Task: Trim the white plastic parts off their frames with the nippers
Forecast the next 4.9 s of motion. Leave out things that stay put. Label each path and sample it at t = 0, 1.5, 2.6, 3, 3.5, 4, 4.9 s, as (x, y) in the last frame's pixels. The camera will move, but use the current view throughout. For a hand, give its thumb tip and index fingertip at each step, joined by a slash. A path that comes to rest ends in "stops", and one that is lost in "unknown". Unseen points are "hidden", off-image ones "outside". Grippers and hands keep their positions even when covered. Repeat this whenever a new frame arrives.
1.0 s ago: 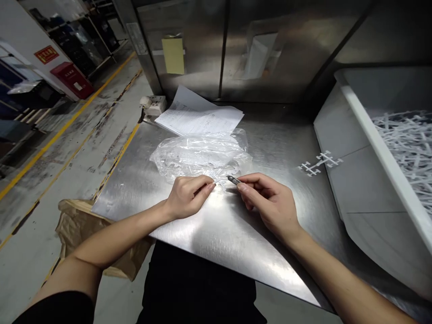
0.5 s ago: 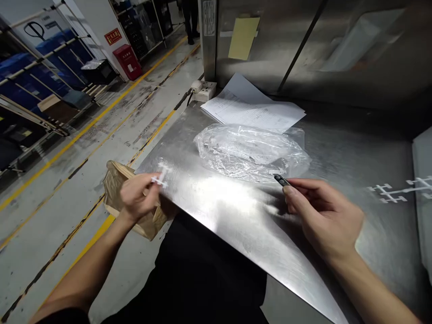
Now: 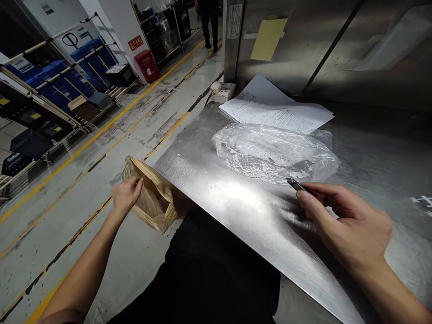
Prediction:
small metal nippers: (296, 185) (291, 188) (295, 190) (286, 185) (286, 184) (317, 179) (308, 183)
left hand: (142, 179)/(141, 179) (231, 154)/(220, 157) (264, 161)/(261, 165) unknown
right hand: (299, 191)/(300, 186) (294, 194)/(292, 191) (291, 194)/(288, 189) (280, 188)/(285, 184) (280, 189)/(286, 185) (313, 182)/(309, 180) (313, 189)/(311, 183)

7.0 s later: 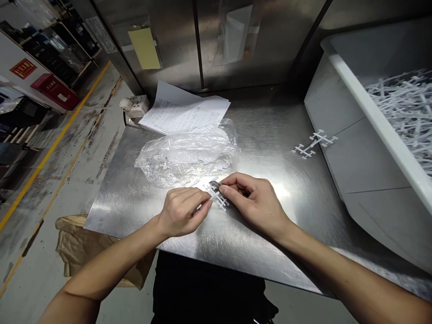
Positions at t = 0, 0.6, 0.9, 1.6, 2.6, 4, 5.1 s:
white plastic frame: (217, 196) (210, 194) (210, 194) (217, 195) (207, 186) (207, 186) (214, 193)
left hand: (210, 201)/(211, 202) (207, 198)/(208, 204) (208, 199)/(207, 205) (208, 198)/(210, 199) (196, 188)/(200, 196) (199, 190)/(202, 192) (205, 198)/(207, 204)
right hand: (219, 186)/(220, 191) (217, 195)/(215, 192) (217, 197)/(215, 193) (219, 184)/(218, 189) (224, 187)/(221, 183) (220, 191)/(217, 190) (221, 184)/(219, 180)

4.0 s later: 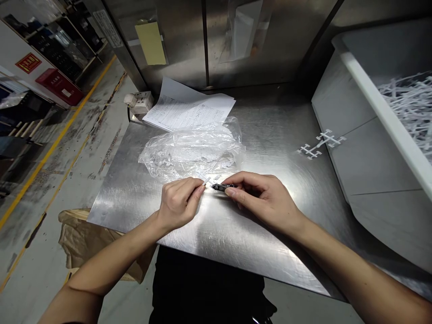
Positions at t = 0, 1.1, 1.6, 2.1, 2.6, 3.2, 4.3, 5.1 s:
small metal nippers: (220, 187) (223, 179) (220, 182) (219, 184) (218, 185) (221, 180) (217, 193) (219, 189)
white plastic frame: (211, 184) (217, 190) (218, 195) (218, 195) (218, 197) (217, 192) (212, 190) (219, 197)
left hand: (202, 187)/(205, 189) (209, 195)/(210, 201) (210, 197)/(210, 205) (210, 197)/(208, 207) (210, 199)/(212, 206) (209, 197)/(212, 201) (208, 196)/(206, 206) (210, 197)/(212, 202)
right hand: (224, 189)/(220, 187) (225, 181)/(223, 178) (223, 185)/(220, 181) (223, 186)/(220, 181) (223, 186)/(219, 183) (224, 182)/(223, 183) (223, 199)/(218, 191) (221, 192)/(219, 191)

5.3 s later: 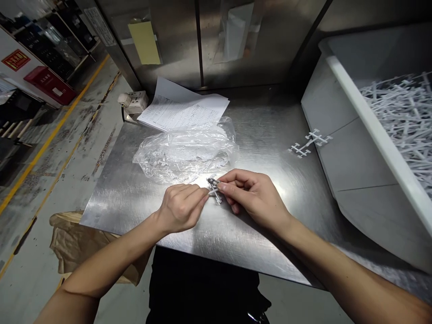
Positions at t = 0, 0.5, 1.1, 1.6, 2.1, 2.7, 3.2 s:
small metal nippers: (213, 183) (223, 175) (218, 181) (218, 182) (218, 183) (218, 188) (217, 187)
white plastic frame: (215, 193) (208, 182) stops
left hand: (206, 196)/(209, 197) (198, 188)/(204, 193) (196, 185)/(199, 197) (197, 188)/(199, 199) (198, 187)/(196, 200) (196, 184)/(199, 194) (196, 185)/(198, 197)
right hand: (214, 183)/(218, 187) (224, 177)/(223, 175) (225, 184)/(219, 180) (224, 184)/(219, 179) (224, 182)/(218, 181) (223, 189)/(218, 185) (223, 191)/(218, 184)

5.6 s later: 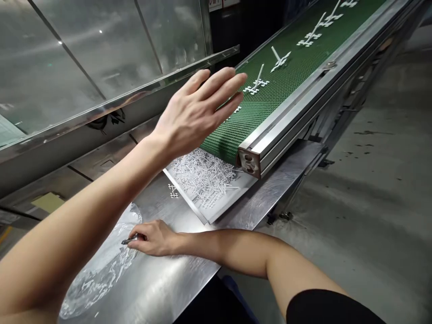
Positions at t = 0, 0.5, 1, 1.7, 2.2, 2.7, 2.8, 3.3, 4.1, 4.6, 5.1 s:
small metal nippers: (130, 239) (129, 241) (133, 236) (136, 242) (131, 252) (130, 255) (131, 255) (137, 252) (132, 258) stops
white plastic frame: (236, 110) (202, 115) (165, 197) (136, 260) (137, 262) (138, 264) (138, 263) (140, 260) (137, 262) (141, 260) (141, 261)
left hand: (217, 105)/(225, 96) (195, 104)/(192, 119) unknown
right hand: (125, 247)/(128, 240) (125, 248)/(129, 241) (131, 241)/(132, 237) (138, 243)/(137, 241) (135, 252)/(131, 250) (134, 253)/(130, 253) (135, 253)/(132, 253) (138, 250)/(142, 254) (133, 257)/(133, 257) (133, 254)/(138, 257) (132, 255)/(138, 256)

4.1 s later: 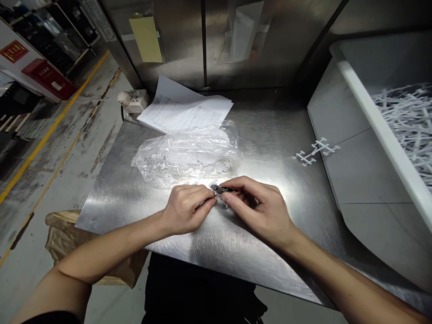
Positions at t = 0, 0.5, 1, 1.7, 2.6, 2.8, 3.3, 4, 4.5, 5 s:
small metal nippers: (219, 190) (219, 187) (220, 188) (220, 195) (222, 195) (222, 195) (220, 190) (224, 183) stops
white plastic frame: (219, 195) (224, 197) (224, 198) (215, 192) (217, 191) (217, 193) (222, 203) (220, 195) (210, 184) (209, 185)
left hand: (215, 199)/(215, 203) (216, 199)/(216, 201) (214, 198)/(215, 202) (213, 197)/(211, 205) (212, 196)/(213, 203) (212, 196)/(212, 204) (213, 199)/(214, 205) (212, 197)/(214, 198) (201, 185)/(205, 197) (202, 187)/(207, 198)
right hand: (223, 192)/(220, 189) (223, 188)/(222, 192) (223, 189)/(223, 192) (226, 200)/(221, 193) (226, 200)/(221, 194) (226, 200)/(221, 194) (224, 194)/(223, 193) (227, 183)/(226, 187) (231, 185)/(227, 181) (229, 185)/(225, 182)

